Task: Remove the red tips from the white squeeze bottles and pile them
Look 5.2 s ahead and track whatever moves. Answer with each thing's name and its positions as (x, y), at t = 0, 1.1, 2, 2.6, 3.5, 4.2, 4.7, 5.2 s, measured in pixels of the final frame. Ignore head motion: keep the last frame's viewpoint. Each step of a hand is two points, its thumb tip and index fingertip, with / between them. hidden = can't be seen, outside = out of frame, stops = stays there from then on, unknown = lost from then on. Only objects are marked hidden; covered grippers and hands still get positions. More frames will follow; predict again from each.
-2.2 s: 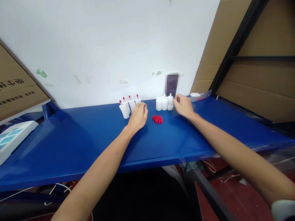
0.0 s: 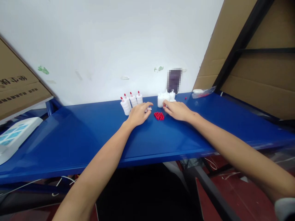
white squeeze bottle: (148, 109) (148, 110) (148, 111) (172, 98) (175, 99) hidden hidden hidden
red bottle tip: (164, 106) (161, 110) (159, 111) hidden hidden hidden hidden hidden
left hand: (148, 110)/(153, 106) (149, 111)/(153, 109) (150, 111)/(153, 108) (152, 107)/(152, 103) (151, 103)/(152, 107) (155, 110)/(153, 110) (158, 111)/(157, 111) (156, 110)/(157, 110)
right hand: (164, 108)/(164, 108) (164, 109)/(161, 108) (163, 111)/(158, 111) (171, 97)/(171, 101) (174, 95)/(174, 96) (167, 100)/(168, 104) (157, 106)/(163, 110) (157, 105)/(163, 111)

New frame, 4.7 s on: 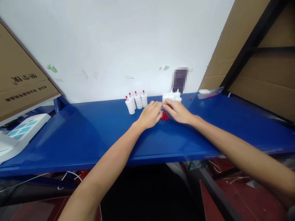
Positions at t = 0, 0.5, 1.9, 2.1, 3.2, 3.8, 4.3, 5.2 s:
right hand: (162, 105)/(168, 110) (162, 105)/(168, 110) (169, 106)/(171, 112) (171, 107)/(172, 110) (169, 111)/(167, 111) (168, 112)/(166, 112) (168, 112)/(165, 113) (169, 105)/(165, 106)

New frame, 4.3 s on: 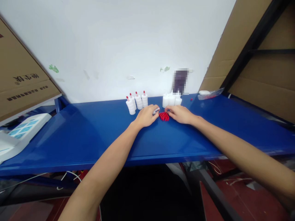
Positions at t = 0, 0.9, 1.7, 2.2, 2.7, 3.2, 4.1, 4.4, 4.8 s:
white squeeze bottle: (155, 111) (158, 110) (180, 94) (179, 95) hidden hidden hidden hidden hidden
white squeeze bottle: (131, 107) (131, 107) (131, 107) (131, 107) (132, 108) (135, 106) (133, 113) (134, 113) (134, 110)
left hand: (158, 112)/(159, 112) (160, 112)/(162, 107) (126, 97)/(128, 94) (125, 98)/(126, 99) (128, 99)/(127, 101) (136, 100)/(136, 103) (128, 97)/(129, 101) (129, 99)/(130, 103) (131, 99)/(134, 104)
right hand: (169, 113)/(166, 113) (169, 106)/(166, 107) (186, 92)/(184, 96) (185, 93)/(182, 95) (182, 94)/(181, 96) (181, 100)/(180, 103) (179, 105)/(177, 106) stops

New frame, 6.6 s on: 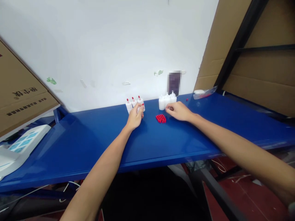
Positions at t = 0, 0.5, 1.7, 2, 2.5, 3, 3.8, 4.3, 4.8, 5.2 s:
white squeeze bottle: (139, 110) (154, 117) (145, 112) (145, 111) (145, 110) (146, 111) (153, 112) (155, 112) stops
red bottle tip: (142, 104) hidden (166, 111) (165, 111) (164, 110) (165, 111) hidden hidden hidden hidden
left hand: (144, 106)/(144, 110) (158, 117)/(157, 117) (151, 109)/(149, 113) (151, 110)/(149, 111) (151, 109)/(149, 107) (152, 110)/(150, 107) (159, 111)/(157, 111) (161, 111)/(160, 111) (163, 110)/(163, 111) (163, 110)/(163, 112)
right hand: (168, 110)/(167, 113) (158, 115)/(159, 116) (168, 112)/(164, 111) (166, 113)/(164, 112) (166, 111)/(162, 111) (166, 112)/(162, 112) (165, 113)/(160, 114) stops

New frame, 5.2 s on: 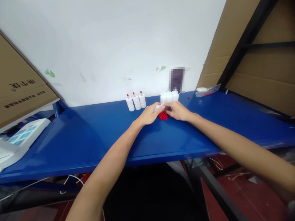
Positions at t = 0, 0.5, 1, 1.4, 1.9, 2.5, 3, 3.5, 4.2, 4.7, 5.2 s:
white squeeze bottle: (158, 108) (158, 108) (158, 108) (157, 108) (153, 108) (156, 108) (152, 107) (156, 110) (164, 105) (161, 103) (163, 105)
left hand: (164, 106)/(164, 108) (165, 106)/(164, 110) (164, 106)/(163, 111) (163, 106)/(163, 111) (160, 105)/(158, 111) (162, 106)/(160, 111) (158, 104)/(155, 110) (163, 111)/(159, 111) (158, 106)/(154, 114) stops
right hand: (167, 111)/(161, 112) (167, 112)/(162, 113) (167, 114)/(162, 114) (167, 115)/(165, 115) (167, 114)/(165, 115) (174, 118)/(170, 115) (170, 118)/(171, 117) (161, 106)/(166, 113) (167, 106)/(169, 110) (163, 101)/(166, 105) (163, 105)/(166, 108)

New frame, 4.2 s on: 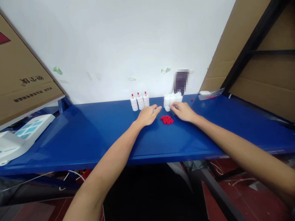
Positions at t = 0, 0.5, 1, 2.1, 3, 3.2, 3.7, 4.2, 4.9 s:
red bottle tip: hidden hidden hidden hidden (161, 104) (160, 105) (163, 109) (165, 112) (164, 114)
left hand: (162, 107)/(157, 115) (163, 108)/(158, 115) (162, 108)/(157, 115) (162, 108)/(157, 115) (160, 112)/(160, 111) (160, 112)/(160, 110) (157, 109)/(159, 106) (157, 111)/(157, 110) (156, 111)/(156, 110)
right hand: (170, 107)/(171, 111) (166, 102)/(169, 106) (166, 106)/(168, 109) (167, 101)/(172, 108) (158, 108)/(168, 112) (159, 105)/(165, 109) (167, 101)/(172, 105) (168, 113)/(165, 113) (167, 113)/(165, 115)

